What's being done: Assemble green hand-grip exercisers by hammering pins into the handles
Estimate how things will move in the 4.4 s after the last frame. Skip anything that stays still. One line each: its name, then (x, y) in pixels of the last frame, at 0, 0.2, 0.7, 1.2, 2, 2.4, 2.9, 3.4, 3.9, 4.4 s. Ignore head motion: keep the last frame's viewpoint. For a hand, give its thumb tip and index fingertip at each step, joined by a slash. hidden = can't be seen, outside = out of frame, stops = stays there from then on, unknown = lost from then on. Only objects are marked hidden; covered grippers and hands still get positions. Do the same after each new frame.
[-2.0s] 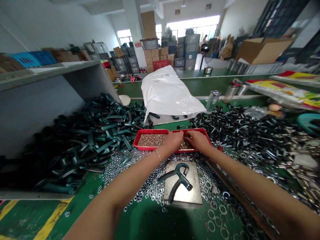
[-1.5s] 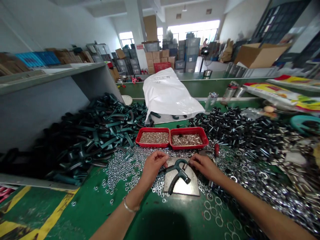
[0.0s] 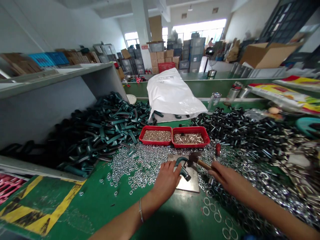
green hand-grip exerciser: (182, 169) (183, 165) (187, 174) (184, 170) (182, 170) (184, 169) (186, 170) (185, 172) (187, 170) (184, 170)
wooden-handled claw hammer: (207, 167) (219, 174) (215, 183) stops
red-handled pliers: (218, 150) (218, 150) (218, 149) (194, 150) (187, 152) (217, 147) (207, 152) (188, 156) (215, 149) (226, 161)
left hand: (180, 176)/(182, 163) (182, 170)/(180, 154) (184, 175)/(182, 165) (183, 173)/(179, 163) (183, 172)/(178, 163) (183, 173)/(179, 161) (183, 170)/(183, 166) (182, 169)/(181, 163) (182, 170)/(182, 163) (157, 135)/(154, 135)
right hand: (209, 173)/(213, 176) (222, 174)/(226, 183) (215, 150)/(220, 154) (189, 150)/(191, 152) (181, 155)/(185, 156) (212, 148)/(213, 153) (202, 152)/(201, 154) (183, 159)/(184, 160) (209, 154)/(212, 157) (174, 139)/(175, 141)

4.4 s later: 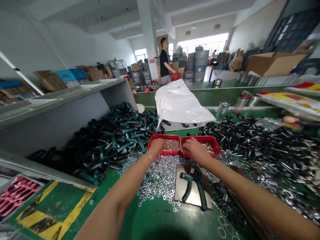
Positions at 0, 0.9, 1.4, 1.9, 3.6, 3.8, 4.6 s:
wooden-handled claw hammer: (239, 203) (239, 203) (239, 203) (239, 203) (245, 190) (217, 187) (209, 175)
left hand: (165, 144)/(162, 144) (163, 142)/(164, 143) (162, 142)/(163, 142) (178, 166)/(178, 164) (180, 157)/(183, 157) (165, 145)/(166, 146) (183, 161)/(184, 160)
right hand: (183, 149)/(184, 151) (185, 150)/(186, 152) (195, 178)/(194, 180) (193, 178)/(194, 180) (246, 202)/(244, 210) (230, 202)/(230, 208) (217, 187)/(221, 197)

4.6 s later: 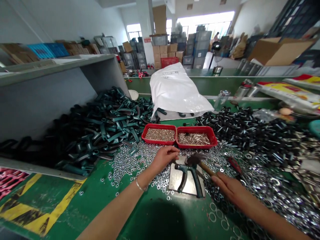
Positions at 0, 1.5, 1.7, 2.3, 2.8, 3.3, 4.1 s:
green hand-grip exerciser: (188, 173) (193, 173) (192, 173) (193, 177) (123, 192) (111, 187) (111, 187)
wooden-handled claw hammer: (210, 172) (216, 161) (213, 156) (211, 176) (214, 201) (204, 196) (216, 199)
left hand: (178, 153)/(180, 152) (190, 174)/(185, 166) (189, 173)/(185, 166) (188, 171)/(185, 166) (119, 185)/(122, 182) (157, 177)/(161, 174) (163, 155)/(164, 155)
right hand: (212, 178)/(215, 188) (219, 168)/(220, 176) (215, 164)/(217, 174) (217, 181)/(219, 186) (217, 212)/(214, 209) (223, 193)/(213, 189) (222, 159)/(220, 163)

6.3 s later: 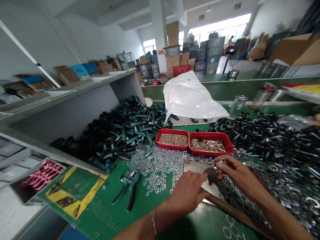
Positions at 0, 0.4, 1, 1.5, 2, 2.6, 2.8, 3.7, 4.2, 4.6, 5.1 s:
wooden-handled claw hammer: (220, 203) (263, 207) stops
green grip handle with socket: hidden hidden (146, 145) (196, 172) (207, 191) (196, 174) (196, 173) (201, 179) (204, 180) (201, 181) (206, 167)
small metal spring: (220, 161) (224, 168) (211, 180) (219, 174) (213, 175) (191, 153) (191, 155) (195, 160) (198, 161) (197, 162) (202, 155)
black-knobbed adjusting screw: hidden hidden hidden hidden hidden hidden hidden (252, 160) (242, 156) (251, 156) (224, 168)
left hand: (207, 191)/(212, 181) (178, 166)/(186, 160) (144, 148)/(148, 145) (201, 176)/(198, 166) (222, 200)/(217, 187) (200, 158)/(202, 162) (198, 154)/(201, 161) (204, 161)/(205, 169) (205, 162)/(207, 169) (208, 164)/(208, 169) (215, 157)/(214, 160)
right hand: (218, 163)/(215, 160) (220, 171)/(218, 165) (212, 179)/(211, 177) (216, 173)/(217, 172) (213, 175)/(211, 176) (310, 187)/(301, 186) (280, 173)/(273, 173) (251, 161)/(250, 161) (243, 156)/(243, 157) (257, 159)/(250, 154) (233, 170)/(228, 165)

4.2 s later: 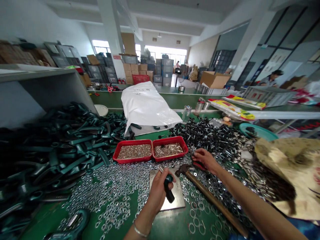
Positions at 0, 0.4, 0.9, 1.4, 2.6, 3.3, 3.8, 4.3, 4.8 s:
wooden-handled claw hammer: (204, 189) (204, 189) (204, 189) (204, 189) (204, 189) (204, 189) (204, 189) (204, 189) (199, 181)
green grip handle with socket: (169, 187) (167, 189) (169, 172) (171, 175) (163, 190) (168, 194) (167, 190) (165, 192) (159, 186)
small metal spring: (161, 169) (160, 170) (164, 163) (164, 164) (161, 179) (164, 180) (160, 179) (170, 177) (171, 176)
black-knobbed adjusting screw: (193, 153) (198, 152) (182, 169) (179, 171) hidden hidden hidden hidden hidden
left hand: (167, 169)/(169, 175) (169, 170)/(171, 175) (173, 162)/(174, 164) (172, 165)/(172, 168) (173, 176)/(170, 178) (171, 181)/(171, 182) (168, 180)/(167, 185) (176, 182)/(172, 179) (162, 149)/(161, 152)
right hand: (193, 154)/(194, 154) (201, 154)/(197, 151) (188, 169)/(185, 165) (181, 176)/(179, 171) (172, 184)/(173, 201) (174, 189)/(170, 200) (172, 196)/(175, 196) (186, 190)/(183, 184) (202, 190)/(199, 186)

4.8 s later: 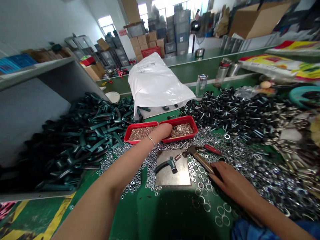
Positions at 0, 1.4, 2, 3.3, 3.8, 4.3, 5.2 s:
wooden-handled claw hammer: (206, 165) (198, 159) (200, 167) (198, 156) stops
green grip handle with socket: (167, 165) (172, 165) (174, 165) (179, 174) (178, 174) (177, 177) (178, 156)
green curved grip handle: hidden hidden hidden hidden (137, 112) (143, 123) (160, 153)
small metal spring: (178, 157) (177, 157) hidden (184, 160) (187, 164) (184, 167) hidden
left hand: (169, 131)/(170, 133) (170, 160)/(170, 158) (171, 156)/(170, 159) (182, 188)/(167, 163) (146, 120)/(147, 121) (149, 113)/(148, 108) (160, 139)/(167, 143)
right hand: (211, 174)/(209, 169) (197, 168)/(199, 168) (202, 176)/(206, 182) (180, 164)/(179, 166) (183, 166)/(181, 163) (180, 164)/(178, 165) (172, 139)/(176, 145)

